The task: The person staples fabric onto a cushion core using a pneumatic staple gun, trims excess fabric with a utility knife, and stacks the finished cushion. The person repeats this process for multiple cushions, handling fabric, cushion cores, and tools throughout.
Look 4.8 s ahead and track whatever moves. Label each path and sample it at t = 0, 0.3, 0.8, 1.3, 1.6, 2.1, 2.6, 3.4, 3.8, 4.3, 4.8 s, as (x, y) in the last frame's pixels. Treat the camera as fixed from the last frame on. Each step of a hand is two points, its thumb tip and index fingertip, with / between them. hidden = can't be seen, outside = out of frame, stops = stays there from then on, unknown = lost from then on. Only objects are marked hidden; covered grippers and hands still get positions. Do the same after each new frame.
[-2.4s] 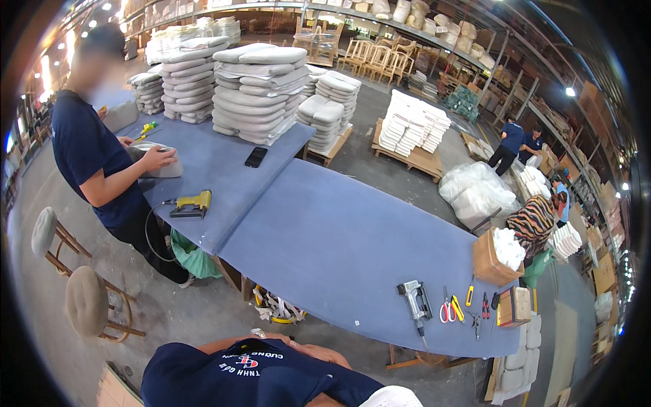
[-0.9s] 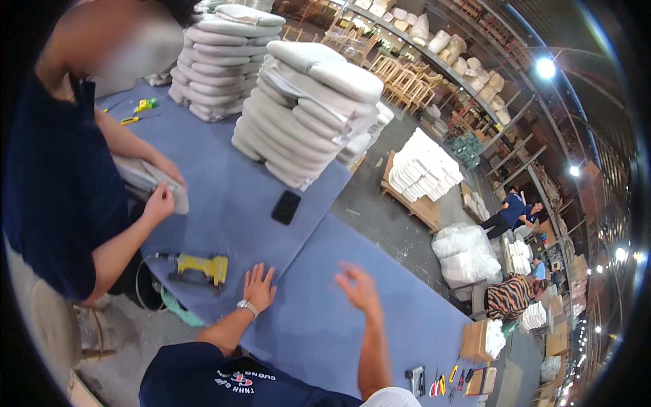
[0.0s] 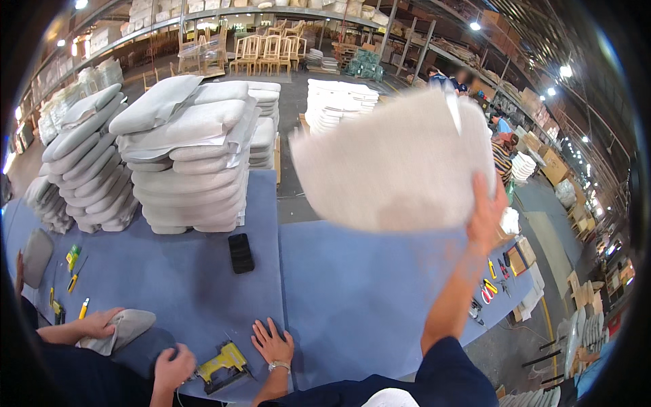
grey fabric-covered cushion: (395, 163) (430, 296) (416, 312) (414, 309) (416, 301) (351, 344) (425, 318) (456, 331) (434, 328) (464, 303) (475, 306)
silver pneumatic staple gun: (475, 309) (475, 309) (475, 309) (465, 303) (469, 287) (476, 284) stops
left hand: (286, 335)/(268, 321) (281, 330)/(263, 315) (422, 325)/(401, 319) (426, 287)/(413, 270) (424, 272)/(418, 259) (310, 375)/(296, 373) (384, 385)/(377, 381) (459, 340)/(437, 340) (441, 309)/(411, 330) (472, 301)/(458, 300) (484, 329)/(476, 313)
right hand: (469, 171)/(471, 165) (452, 278)/(458, 266) (444, 313)/(440, 296) (454, 319)/(459, 310) (461, 305)/(467, 299) (416, 299)/(408, 294) (461, 246)/(443, 269) (580, 282)/(587, 268) unknown

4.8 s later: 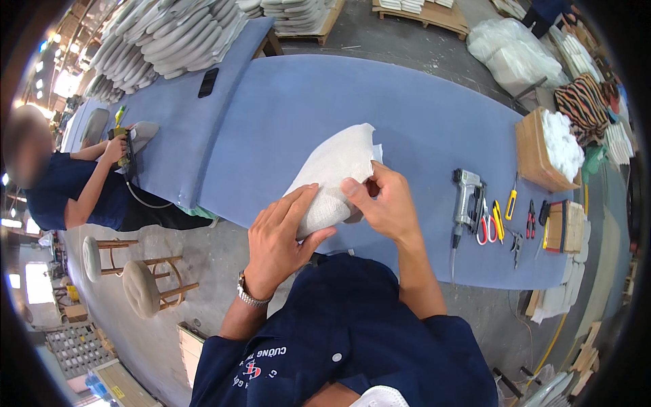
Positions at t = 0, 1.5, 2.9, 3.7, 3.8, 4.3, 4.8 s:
grey fabric-covered cushion: (331, 178) (283, 208) (398, 133) (268, 183) (228, 193) (250, 188) (267, 193)
left hand: (336, 235)/(314, 188) (278, 228)/(272, 191) (349, 197)/(341, 184) (200, 155)/(202, 124) (205, 152)/(207, 127) (238, 136)/(251, 105) (255, 127)/(273, 94)
right hand: (344, 176)/(360, 191) (304, 172)/(297, 210) (461, 94)/(449, 96) (340, 220)/(341, 221) (343, 215)/(345, 217) unknown

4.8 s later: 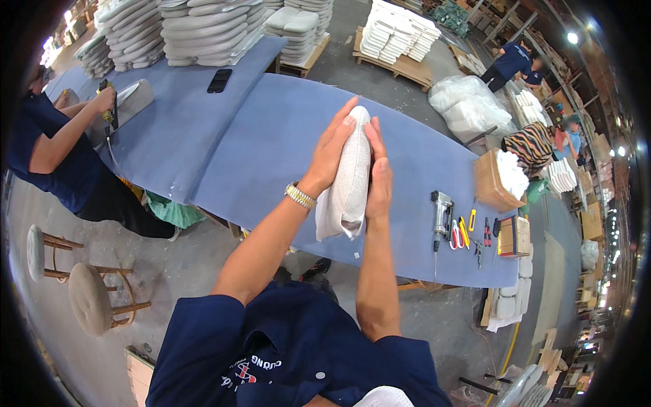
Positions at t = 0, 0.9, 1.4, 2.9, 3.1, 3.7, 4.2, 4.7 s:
grey fabric-covered cushion: (348, 175) (373, 195) (364, 184) (376, 215) (371, 206) (369, 191) (390, 210) (324, 198)
left hand: (348, 120)/(355, 101) (414, 177)/(418, 112) (356, 157)/(362, 130) (366, 201)/(367, 199) (369, 188)/(366, 184) (375, 187)/(365, 151) (364, 235)/(391, 186) (306, 201)/(297, 173)
right hand: (380, 157)/(369, 124) (399, 102)/(377, 74) (389, 169)/(395, 158) (390, 179)/(385, 202) (387, 174)/(382, 199) (355, 239)/(356, 221) (453, 196)/(427, 186) (395, 181)/(371, 184)

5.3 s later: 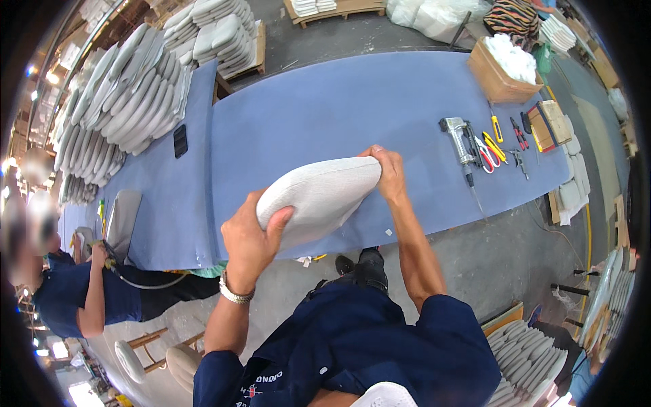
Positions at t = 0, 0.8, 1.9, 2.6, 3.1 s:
grey fabric-covered cushion: (318, 195) (374, 135) (366, 115) (382, 112) (401, 110)
left hand: (291, 207)/(268, 196) (362, 153)/(350, 132) (365, 104)/(340, 77) (382, 76)/(353, 59) (400, 139)/(375, 106)
right hand: (377, 146)/(358, 160) (384, 65)/(380, 86) (356, 98)/(360, 69) (351, 36)/(359, 50) (384, 30)/(376, 48)

